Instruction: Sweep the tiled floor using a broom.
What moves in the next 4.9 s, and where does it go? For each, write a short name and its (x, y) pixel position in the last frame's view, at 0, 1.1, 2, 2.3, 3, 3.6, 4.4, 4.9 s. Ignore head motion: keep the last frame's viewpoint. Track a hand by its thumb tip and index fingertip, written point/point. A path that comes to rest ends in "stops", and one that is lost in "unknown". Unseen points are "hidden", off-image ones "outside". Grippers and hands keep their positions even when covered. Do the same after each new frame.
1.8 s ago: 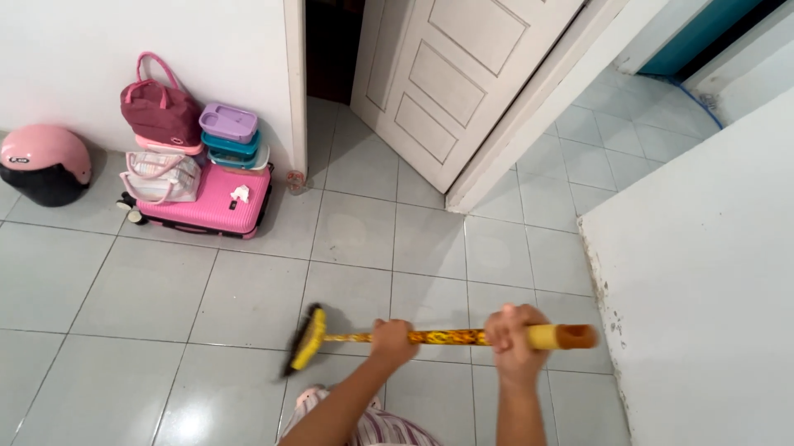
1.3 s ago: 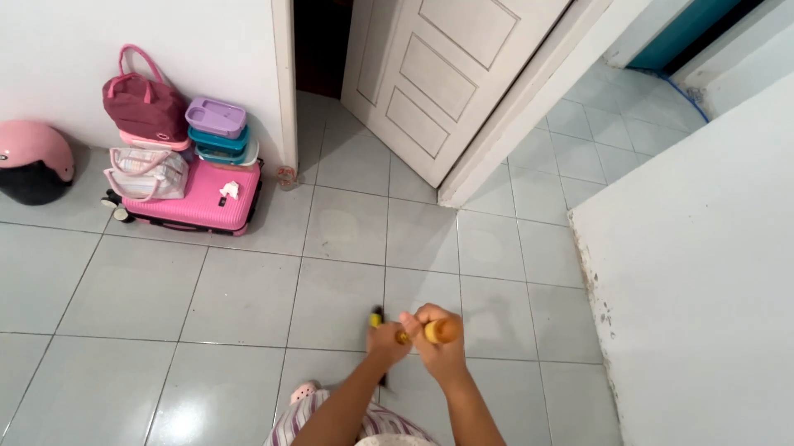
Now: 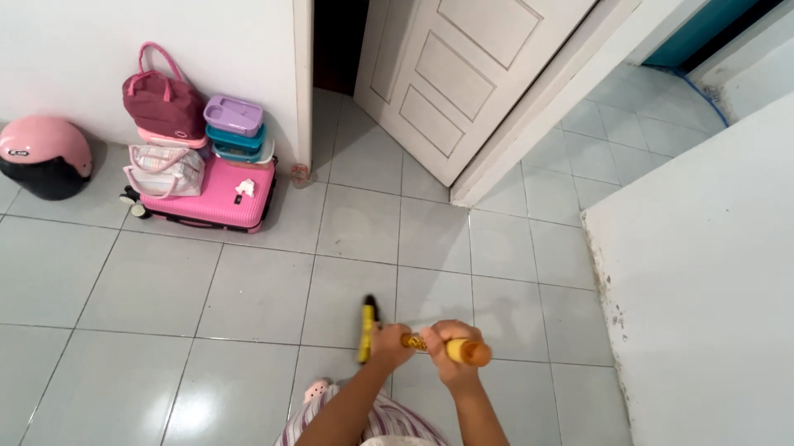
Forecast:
yellow broom with leopard-print handle: (408, 341) (464, 306) (467, 271) (454, 282) (421, 280) (423, 281) (454, 273) (407, 284)
left hand: (413, 345)/(409, 344) (470, 316)/(466, 310) (458, 287)/(454, 286) (466, 289)/(460, 291) (409, 293)/(405, 289) (429, 287)/(423, 290) (448, 289)/(446, 289) (407, 294)/(403, 294)
right hand: (421, 332)/(437, 351) (463, 293)/(477, 306) (563, 238)/(566, 261) (445, 267)/(465, 279) (499, 242)/(503, 262) (432, 259)/(445, 275) (500, 241)/(504, 254) (431, 260)/(442, 276)

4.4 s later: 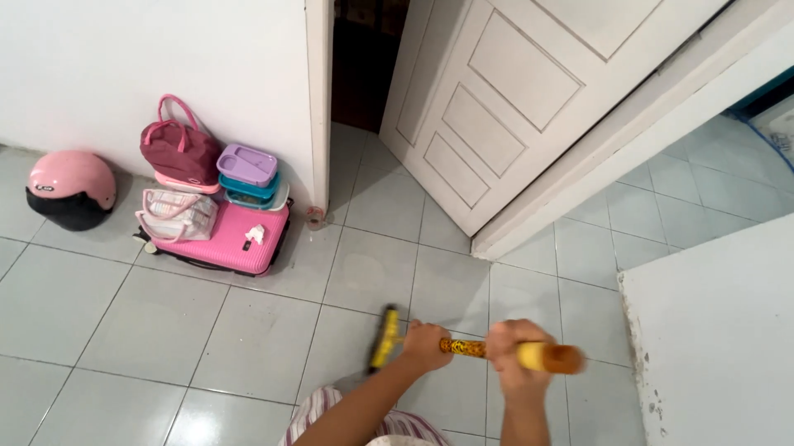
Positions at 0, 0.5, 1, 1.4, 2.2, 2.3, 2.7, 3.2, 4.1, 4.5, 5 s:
yellow broom with leopard-print handle: (449, 346) (399, 347) (435, 348) (450, 349) (435, 308) (457, 302) (446, 278) (380, 270) (379, 249) (364, 258) (349, 260)
left hand: (445, 352)/(443, 351) (401, 351)/(397, 350) (421, 350)/(418, 347) (463, 343)/(459, 347) (423, 319)/(420, 318) (447, 313)/(445, 311) (458, 292)/(453, 291) (381, 287)/(380, 283) (390, 256)/(388, 256) (375, 265)/(371, 265) (361, 255)/(363, 265)
right hand: (497, 331)/(501, 347) (421, 335)/(433, 353) (517, 334)/(519, 358) (429, 344)/(454, 361) (533, 281)/(534, 301) (555, 268)/(557, 290) (432, 253)/(450, 267) (421, 239)/(430, 259) (378, 221)/(392, 228) (388, 201)/(396, 208) (352, 233)/(372, 238)

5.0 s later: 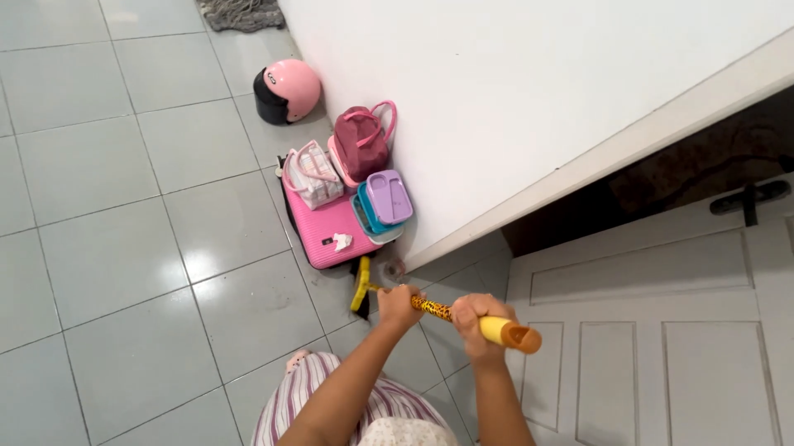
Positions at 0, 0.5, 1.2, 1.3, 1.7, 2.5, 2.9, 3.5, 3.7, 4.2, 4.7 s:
yellow broom with leopard-print handle: (421, 302) (433, 317) (405, 319) (397, 318) (436, 333) (350, 299) (320, 290) (220, 311) (129, 406) outside outside
left hand: (425, 297)/(418, 305) (434, 311)/(428, 315) (407, 320)/(405, 319) (398, 317)/(397, 315) (435, 331)/(431, 330) (361, 298)/(355, 299) (337, 296)/(333, 288) (262, 271)/(260, 287) (192, 334)/(194, 348) (199, 395)/(172, 399) (115, 375)/(93, 377)
right hand: (459, 305)/(471, 326) (520, 323)/(521, 340) (456, 320)/(467, 341) (456, 317)/(462, 337) (515, 330)/(514, 347) (389, 293)/(396, 310) (345, 267)/(351, 283) (214, 296)/(241, 306) outside/(54, 376) outside outside

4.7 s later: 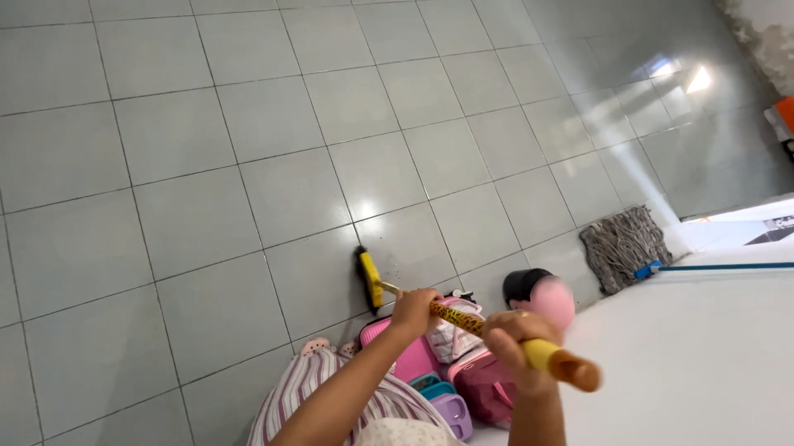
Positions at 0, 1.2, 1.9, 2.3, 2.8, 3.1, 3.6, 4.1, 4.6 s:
yellow broom with leopard-print handle: (439, 310) (482, 284) (483, 288) (467, 291) (453, 286) (463, 279) (467, 273) (471, 217) (397, 203)
left hand: (441, 314)/(440, 300) (469, 289)/(468, 282) (477, 287)/(480, 277) (454, 299)/(455, 293) (450, 289)/(452, 284) (462, 280)/(460, 271) (461, 277)/(463, 275) (472, 228)/(471, 213) (390, 220)/(393, 218)
right hand: (492, 330)/(507, 347) (583, 273)/(598, 291) (505, 298)/(526, 314) (560, 274)/(574, 295) (479, 291)/(495, 304) (512, 283)/(524, 296) (531, 262)/(549, 279) (575, 200)/(585, 224) (451, 172)/(463, 191)

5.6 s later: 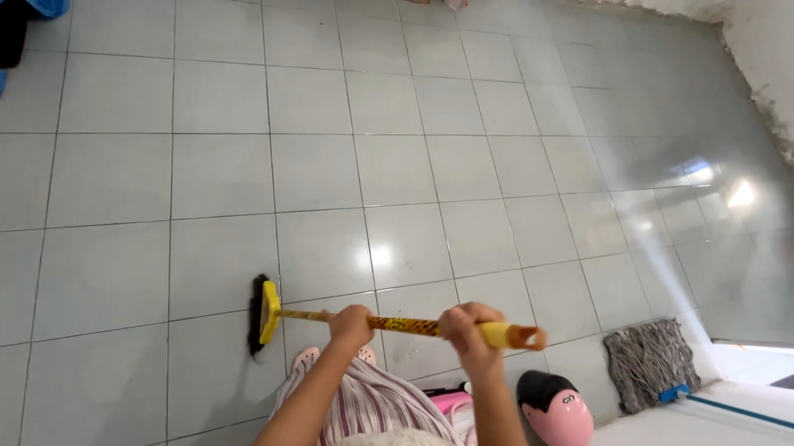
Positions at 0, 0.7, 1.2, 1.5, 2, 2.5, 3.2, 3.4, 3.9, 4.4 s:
yellow broom with leopard-print handle: (378, 322) (417, 315) (362, 317) (384, 312) (396, 312) (370, 315) (389, 306) (366, 307) (397, 310) (392, 301)
left hand: (370, 327)/(373, 324) (417, 319)/(421, 313) (357, 318)/(360, 321) (390, 313)/(390, 316) (395, 312)/(399, 313) (367, 318)/(373, 318) (388, 308)/(389, 310) (363, 312)/(361, 311) (405, 313)/(406, 315) (393, 304)/(395, 298)
right hand: (457, 310)/(469, 337) (442, 319)/(460, 341) (411, 306)/(425, 332) (385, 315)/(405, 335) (451, 322)/(468, 334) (396, 321)/(416, 336) (510, 344)/(479, 326) (497, 318)/(463, 322) (393, 321)/(415, 337) (486, 325)/(496, 333)

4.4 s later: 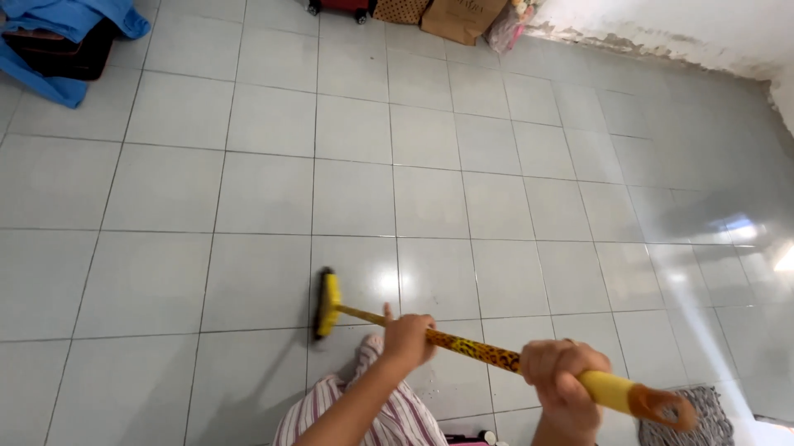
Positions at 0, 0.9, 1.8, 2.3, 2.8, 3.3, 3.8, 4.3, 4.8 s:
yellow broom with leopard-print handle: (437, 337) (432, 322) (428, 333) (407, 326) (407, 335) (415, 327) (378, 318) (412, 320) (374, 337)
left hand: (429, 338)/(432, 331) (430, 326)/(433, 325) (430, 337)/(434, 335) (397, 329)/(404, 327) (404, 337)/(402, 342) (413, 330)/(406, 336) (366, 324)/(368, 325) (419, 323)/(412, 329) (365, 341)/(365, 341)
right hand: (551, 375)/(558, 384) (465, 345)/(490, 362) (442, 344)/(467, 358) (469, 321)/(491, 343) (405, 344)/(434, 360) (438, 334)/(471, 351) (412, 316)/(437, 335) (405, 330)/(432, 346) (434, 323)/(451, 348)

